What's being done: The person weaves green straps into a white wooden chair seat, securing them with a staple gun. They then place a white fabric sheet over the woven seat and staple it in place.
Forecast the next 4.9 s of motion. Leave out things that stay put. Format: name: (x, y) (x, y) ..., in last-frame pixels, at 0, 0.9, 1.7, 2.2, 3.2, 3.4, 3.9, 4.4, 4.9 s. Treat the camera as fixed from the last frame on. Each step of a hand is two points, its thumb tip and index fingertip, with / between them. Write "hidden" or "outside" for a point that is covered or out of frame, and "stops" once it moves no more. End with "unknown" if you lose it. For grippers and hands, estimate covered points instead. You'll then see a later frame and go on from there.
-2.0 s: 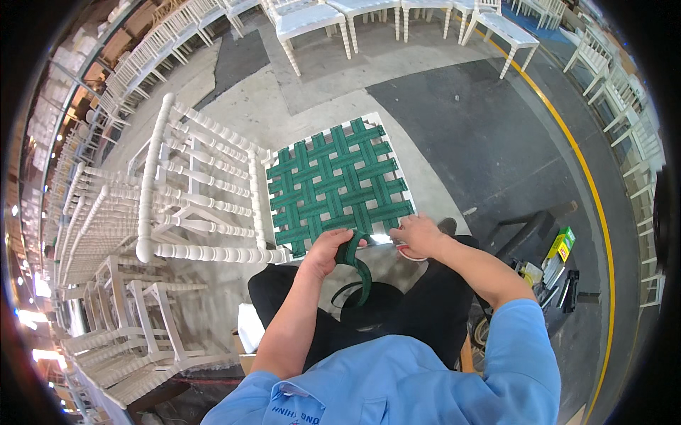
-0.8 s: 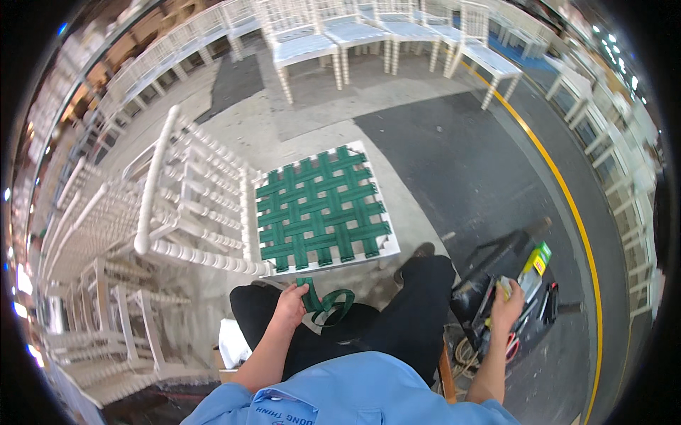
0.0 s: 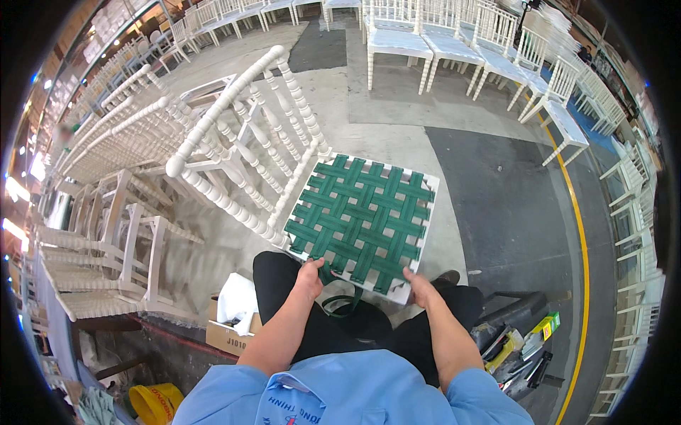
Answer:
green webbing strap: (330, 280) (378, 252) (386, 257) (361, 234) (380, 253) (379, 249) (375, 247) (367, 246) (368, 246)
left hand: (321, 256)/(325, 251) (370, 220)/(378, 212) (365, 222)/(360, 220) (361, 218)/(357, 218) (340, 176)/(338, 184) (327, 152)/(328, 163) (336, 200)/(339, 194) (336, 193)/(340, 202) (336, 204)/(332, 192)
right hand: (402, 266)/(398, 271) (385, 293)/(376, 297) (416, 268)/(421, 261) (369, 224)/(358, 231) (367, 290)/(376, 283) (390, 295)/(394, 290) (353, 192)/(353, 188) (345, 196)/(343, 191) (350, 193)/(348, 189)

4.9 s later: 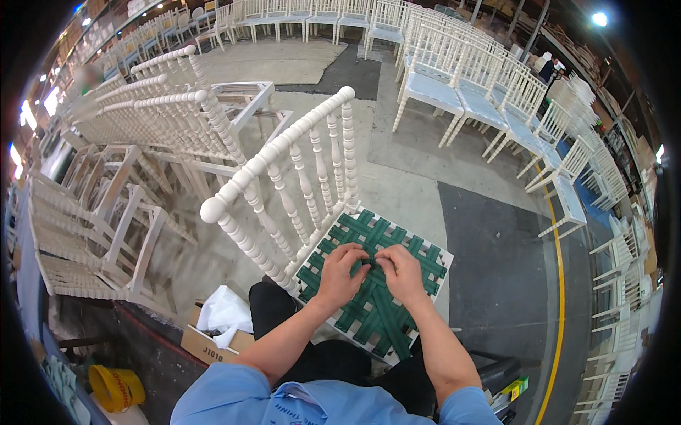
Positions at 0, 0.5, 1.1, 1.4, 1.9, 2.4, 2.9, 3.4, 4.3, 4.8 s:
green webbing strap: (386, 312) (381, 298) (379, 290) (379, 291) (387, 309) (385, 310) (384, 303) stops
yellow pneumatic staple gun: (476, 403) (476, 403) (476, 403) (476, 403) (476, 403) (475, 407) (498, 317) (376, 217) (371, 220) (370, 223)
left hand: (364, 266)/(363, 255) (373, 277)/(380, 277) (359, 237)/(357, 222) (359, 238)/(355, 222) (354, 238)/(350, 224) (353, 239)/(350, 222) (361, 239)/(356, 220) (364, 239)/(359, 220) (359, 237)/(360, 231) (359, 236)/(361, 235)
right hand: (380, 260)/(379, 256) (370, 253)/(370, 253) (358, 219)/(361, 219) (359, 218)/(361, 218) (455, 279)/(454, 277) (468, 405)/(472, 407) (491, 315)/(498, 306) (363, 209)/(368, 214) (358, 214)/(363, 220) (356, 218)/(361, 224)

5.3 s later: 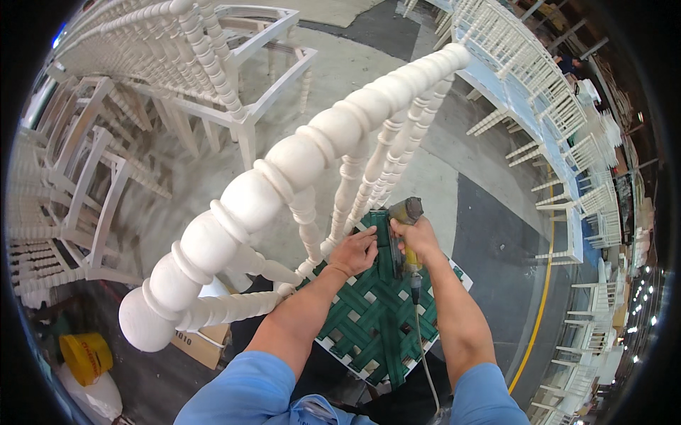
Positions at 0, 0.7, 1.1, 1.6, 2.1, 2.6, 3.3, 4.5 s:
white wooden chair with green woven seat: (364, 287) (364, 287) (364, 287) (373, 265) (376, 224) (382, 213) stops
green webbing strap: (389, 329) (400, 327) (400, 327) (400, 327) (390, 309) (393, 343) (388, 296) (381, 305)
yellow pneumatic staple gun: (406, 231) outside outside outside stops
left hand: (377, 242)/(376, 239) (376, 217)/(370, 211) (367, 365)/(345, 361) (369, 341)/(369, 345) (346, 297)/(342, 290) (385, 333)/(391, 349) (348, 299)/(333, 300) (353, 276)/(343, 275)
right hand: (391, 221)/(394, 225) outside (465, 415)/(455, 414) (441, 380)/(450, 371) (373, 331)/(372, 335) (367, 396)/(365, 399) (374, 299)/(367, 306) (356, 352)/(348, 357)

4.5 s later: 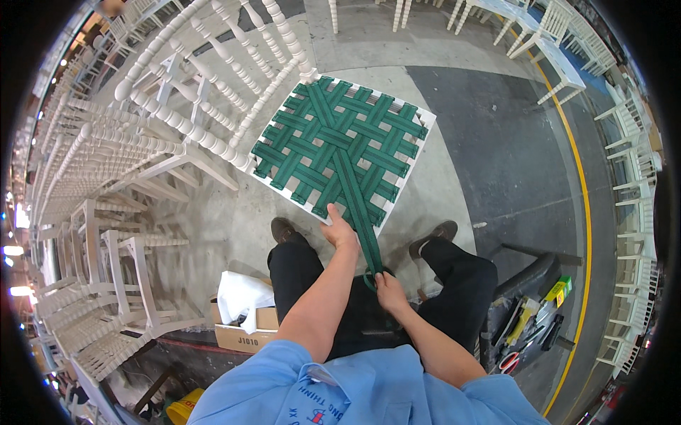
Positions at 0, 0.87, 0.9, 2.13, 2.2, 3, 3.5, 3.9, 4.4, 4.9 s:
green webbing strap: (359, 212) (356, 213) (357, 213) (362, 206) (362, 206) (362, 200) (363, 209) (342, 230) stops
yellow pneumatic staple gun: (520, 319) (520, 319) (520, 319) (456, 261) (427, 252) (383, 237) (396, 243) (410, 246) (387, 236) (382, 238)
left hand: (328, 203)/(326, 208) (374, 253)/(359, 263) (373, 253)/(356, 264) (379, 247)/(369, 249) (380, 247)/(370, 248) (383, 250)/(376, 253) (384, 247)/(375, 253) (355, 207)/(364, 215) (355, 193)/(365, 202) (355, 193)/(366, 202)
right hand: (376, 272)/(376, 282) (367, 260)/(366, 260) (367, 261)/(365, 260) (456, 246)/(456, 249) (421, 237)/(422, 239) (370, 231)/(380, 232) (387, 231)/(390, 233) (400, 236)/(404, 235) (376, 230)/(384, 230) (373, 233)/(380, 234)

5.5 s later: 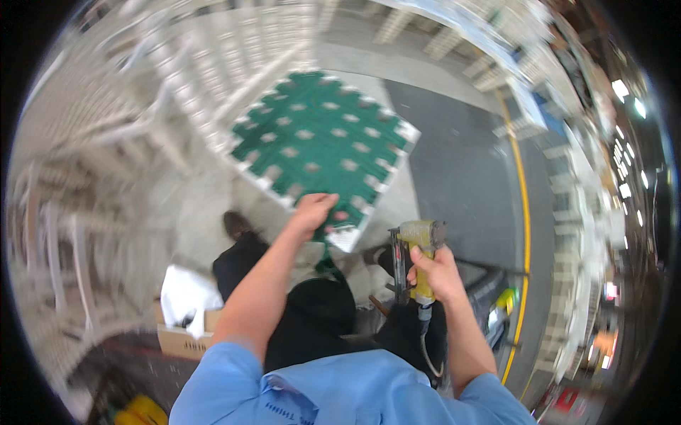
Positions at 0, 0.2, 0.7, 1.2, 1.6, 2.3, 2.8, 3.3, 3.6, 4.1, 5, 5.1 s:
white wooden chair with green woven seat: (304, 132) (304, 132) (304, 132) (304, 132) (304, 132) (304, 132) (304, 132) (304, 132) (304, 132) (310, 132) (355, 158) (360, 167)
green webbing strap: (321, 234) (330, 240) (325, 257) (326, 255) (330, 238) (341, 232) (366, 252) (354, 274) (358, 275) (363, 277) (325, 287) (339, 298)
scissors with red and white handles: hidden (468, 356) (468, 356) (468, 352) (490, 343) (379, 228) (476, 244) (483, 356) hidden hidden (488, 358) (488, 358)
yellow pneumatic staple gun: (418, 255) (503, 288) (475, 323) stops
left hand: (335, 193)/(341, 202) (346, 218)/(337, 218) (340, 223)/(324, 209) (340, 223)/(320, 212) (341, 214)/(340, 224) (348, 205)/(353, 216) (363, 249)/(365, 255) (356, 254)/(360, 255) (355, 258)/(354, 254) (360, 257)/(365, 251) (311, 261)/(314, 270) (329, 280)/(333, 286)
right hand: (410, 247)/(407, 246) (496, 281)/(490, 281) (479, 309)/(466, 309) (460, 355)/(473, 352) (484, 340)/(491, 340) (378, 237)/(373, 220) (455, 250)/(470, 239) (475, 358)/(480, 359) (488, 265)/(493, 259) (401, 144)/(389, 146) (346, 245)/(335, 250) (337, 262)/(328, 271)

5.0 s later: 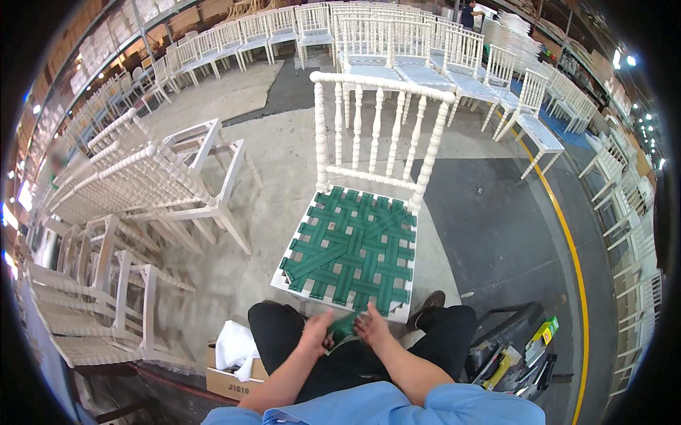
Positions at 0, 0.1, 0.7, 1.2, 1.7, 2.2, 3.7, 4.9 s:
white wooden chair with green woven seat: (358, 228) (361, 235) (362, 236) (368, 250) stops
green webbing strap: (343, 329) (352, 338) (367, 349) (385, 325) (405, 293) (389, 306) (353, 272) (375, 287)
left hand: (330, 307)/(335, 316) (342, 321)/(349, 329) (357, 326)/(362, 318) (380, 317)/(386, 302) (381, 252)/(376, 226) (368, 269)/(364, 265) (354, 264)/(350, 272) (329, 228)/(334, 233)
right hand: (368, 301)/(361, 308) (358, 314)/(353, 324) (393, 293)/(401, 288) (411, 292)/(404, 288) (427, 340)/(413, 337) (405, 326)/(405, 330) (377, 258)/(357, 267) (384, 312)/(395, 304)

